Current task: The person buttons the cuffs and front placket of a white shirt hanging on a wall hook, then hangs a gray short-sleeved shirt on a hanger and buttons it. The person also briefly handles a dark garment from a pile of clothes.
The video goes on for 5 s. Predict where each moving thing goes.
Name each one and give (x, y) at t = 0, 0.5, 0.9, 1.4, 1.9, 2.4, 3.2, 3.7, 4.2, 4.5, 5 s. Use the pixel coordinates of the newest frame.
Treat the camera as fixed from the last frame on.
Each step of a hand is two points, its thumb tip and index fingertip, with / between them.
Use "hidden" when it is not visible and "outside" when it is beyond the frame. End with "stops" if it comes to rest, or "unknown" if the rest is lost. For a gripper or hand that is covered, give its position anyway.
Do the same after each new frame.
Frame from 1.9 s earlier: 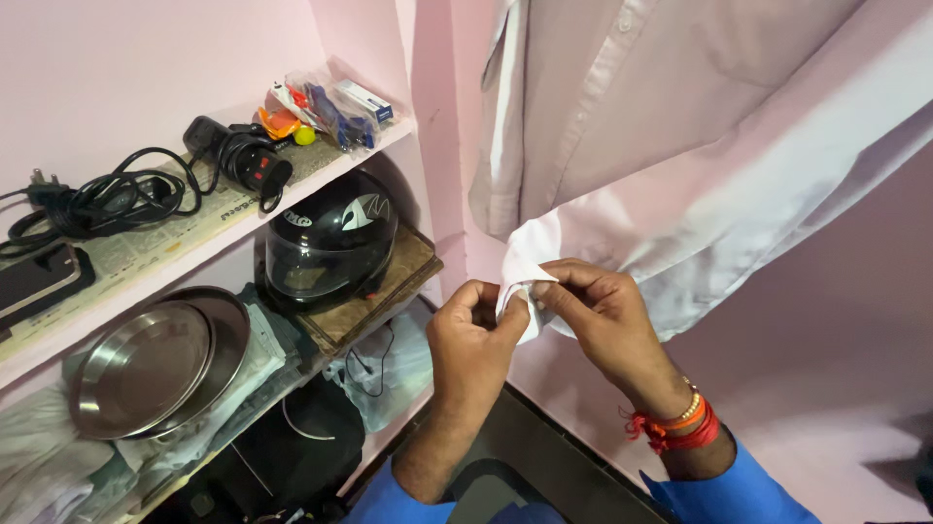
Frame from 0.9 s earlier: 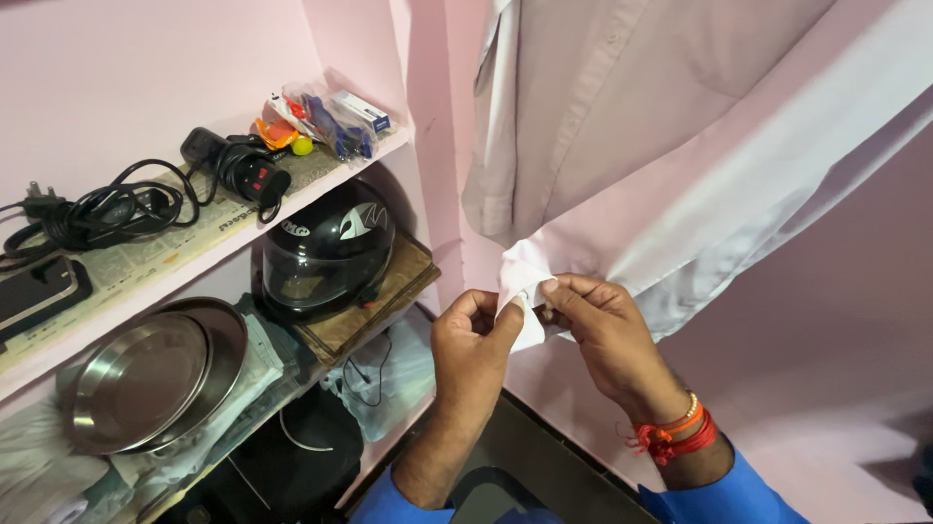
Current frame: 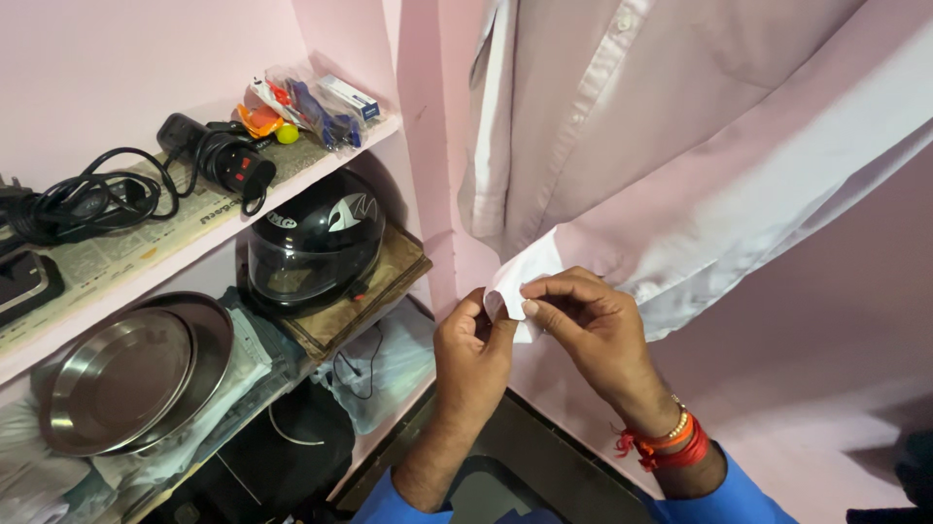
white long-sleeved shirt: (671, 131) (670, 132) (676, 131) (672, 118) (666, 123) (658, 127) (654, 121) (652, 124) (650, 124) (655, 118) (668, 106)
left hand: (512, 298)/(517, 303) (508, 304)/(524, 319) (522, 299)/(527, 310) (517, 293)/(528, 294) (516, 293)/(528, 278) (513, 299)/(520, 282) (512, 298)/(529, 296) (514, 297)/(527, 286) (518, 297)/(524, 285) (504, 295)/(529, 290) (480, 308)/(480, 311)
right hand: (530, 310)/(525, 292) (537, 310)/(536, 295) (534, 317)/(538, 304) (537, 308)/(534, 294) (540, 305)/(555, 287) (536, 307)/(537, 289) (533, 304)/(531, 293) (531, 299)/(527, 297) (587, 299)/(580, 298) (599, 297)/(605, 287) (615, 261)/(599, 251)

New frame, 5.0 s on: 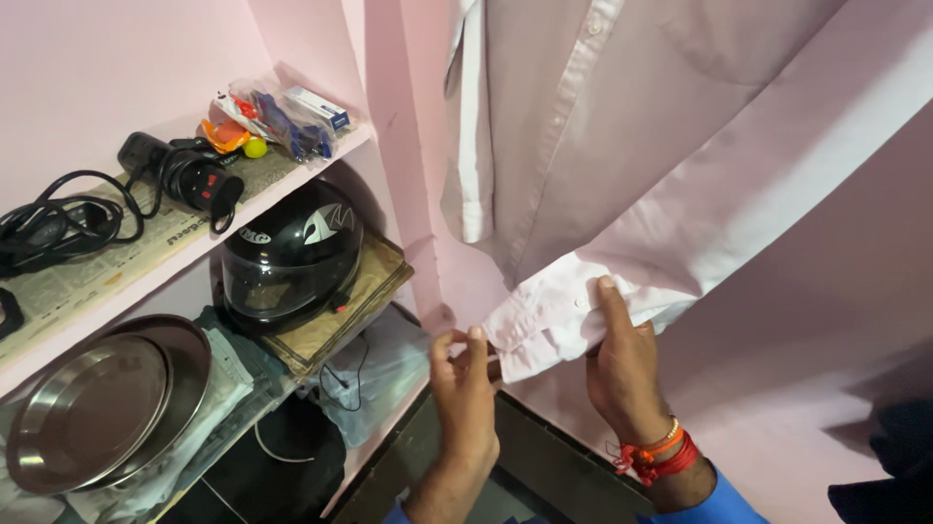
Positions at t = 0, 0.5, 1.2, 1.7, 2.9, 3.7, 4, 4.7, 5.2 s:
white long-sleeved shirt: (649, 134) (650, 142) (642, 148) (654, 150) (651, 166) (645, 163) (641, 170) (622, 151) (585, 134)
left hand: (474, 335)/(474, 337) (508, 349)/(522, 353) (507, 358)/(520, 344) (495, 351)/(508, 339) (490, 367)/(506, 360) (514, 363)/(521, 358) (504, 365)/(514, 362) (495, 369)/(503, 364) (470, 363)/(467, 350)
right hand: (606, 285)/(590, 276) (611, 282)/(575, 277) (605, 287)/(595, 283) (616, 266)/(612, 265) (595, 303)/(597, 282) (558, 321)/(563, 302) (591, 299)/(590, 290) (592, 319)/(592, 301) (611, 378)/(682, 342)

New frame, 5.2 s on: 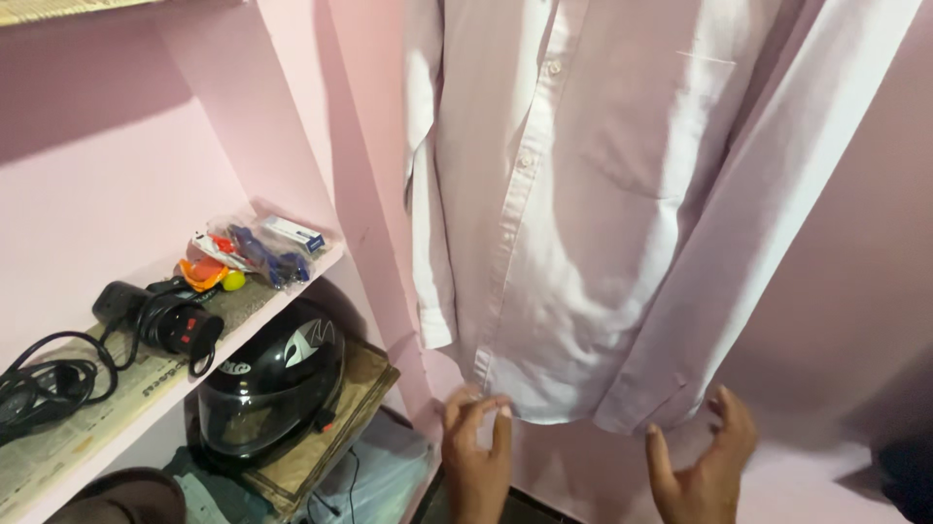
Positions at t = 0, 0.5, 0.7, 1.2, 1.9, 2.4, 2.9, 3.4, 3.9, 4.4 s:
white long-sleeved shirt: (612, 189) (627, 194) (654, 200) (667, 192) (652, 190) (609, 197) (589, 251) (589, 251) (589, 251) (537, 263)
left hand: (505, 413)/(502, 400) (524, 383)/(504, 345) (517, 399)/(514, 375) (507, 372)/(507, 360) (486, 328)/(464, 295) (460, 367)/(444, 342) (497, 352)/(505, 342) (505, 351)/(508, 340) (503, 312)/(498, 290) (490, 285)/(473, 263)
right hand: (652, 430)/(725, 393) (571, 433)/(578, 398) (545, 396)/(555, 344) (544, 374)/(549, 347) (521, 382)/(515, 363) (519, 345)/(509, 333) (513, 344)/(501, 334) (520, 345)/(514, 329) (523, 325)/(521, 310) (523, 320)/(520, 305)

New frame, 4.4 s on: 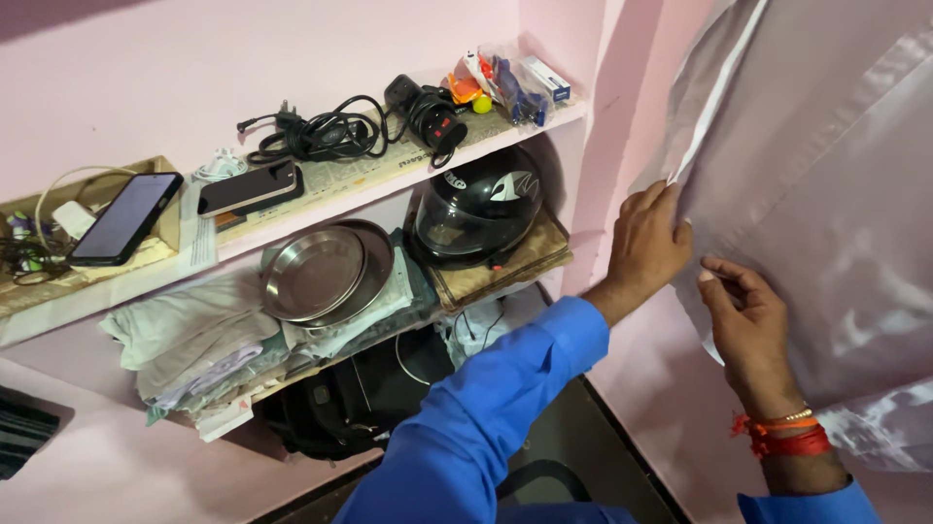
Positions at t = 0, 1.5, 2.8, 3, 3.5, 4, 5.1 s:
white long-sleeved shirt: (824, 218) outside outside outside outside outside outside
left hand: (684, 224)/(676, 192) (652, 276)/(661, 303) (646, 277)/(625, 307) (668, 303)/(655, 290) (662, 305)/(654, 301) (653, 303)/(633, 318) (653, 320)/(647, 305)
right hand: (704, 279)/(707, 262) (691, 313)/(678, 314) (701, 317)/(696, 316) (691, 331)/(705, 307) (684, 324)/(669, 316) (696, 317)/(684, 306) (674, 325)/(678, 309)

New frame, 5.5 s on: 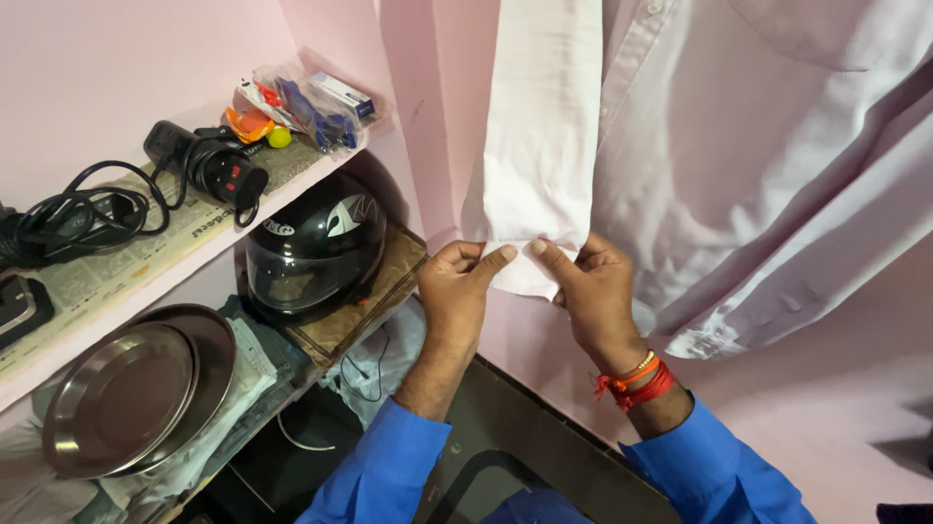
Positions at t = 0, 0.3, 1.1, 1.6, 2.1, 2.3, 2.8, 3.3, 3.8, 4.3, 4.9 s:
white long-sleeved shirt: (692, 153) (692, 156) (690, 145) (724, 147) (736, 114) (736, 114) (736, 114) (736, 114) (736, 114) hidden hidden
left hand: (508, 250)/(498, 255) (499, 244)/(504, 250) (488, 236)/(505, 259) (504, 241)/(499, 252) (487, 262)/(480, 261) (533, 271)/(528, 267) (560, 275)/(571, 305) (511, 273)/(530, 284) (334, 344)/(358, 345) outside outside
right hand: (537, 247)/(539, 240) (540, 254)/(538, 237) (553, 248)/(544, 257) (567, 250)/(570, 274) (614, 263)/(596, 284) (638, 273)/(618, 293) (676, 274)/(653, 285) (534, 293)/(531, 309) (382, 332)/(390, 345) (161, 513)/(184, 520) outside

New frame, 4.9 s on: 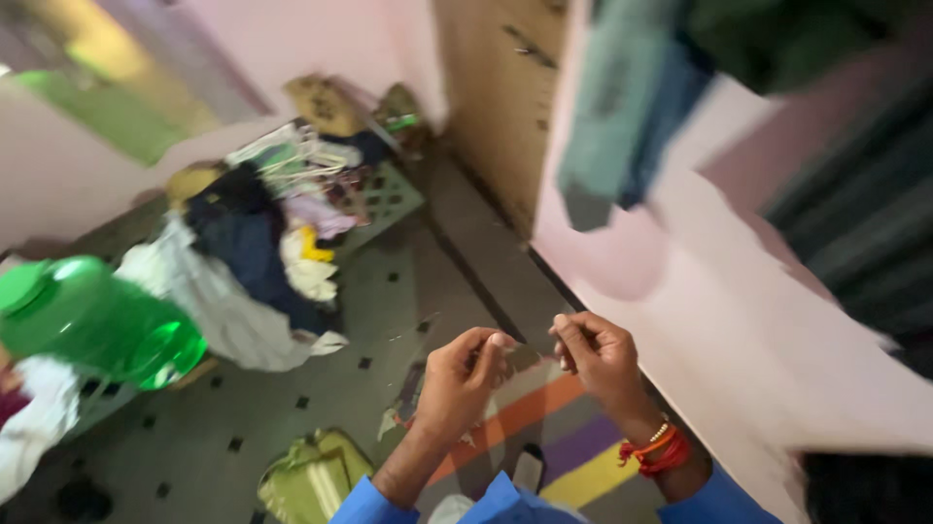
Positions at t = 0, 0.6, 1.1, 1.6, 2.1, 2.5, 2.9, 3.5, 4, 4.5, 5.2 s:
left hand: (501, 339)/(509, 344) (260, 239)/(273, 242) (214, 185)/(227, 188) (243, 140)/(249, 146) (220, 129)/(223, 133) (226, 125)/(228, 129) (238, 117)/(239, 120) (243, 128)/(245, 133) (245, 140)/(246, 142) (236, 127)/(238, 129) (196, 157)/(194, 158)
right hand: (559, 321)/(553, 334) (291, 209)/(298, 224) (253, 151)/(261, 164) (265, 118)/(275, 127) (251, 108)/(259, 113) (253, 94)/(258, 94) (267, 73)/(268, 61) (276, 147)/(281, 139) (282, 150)/(292, 156) (281, 140)/(282, 147) (283, 134)/(282, 147)

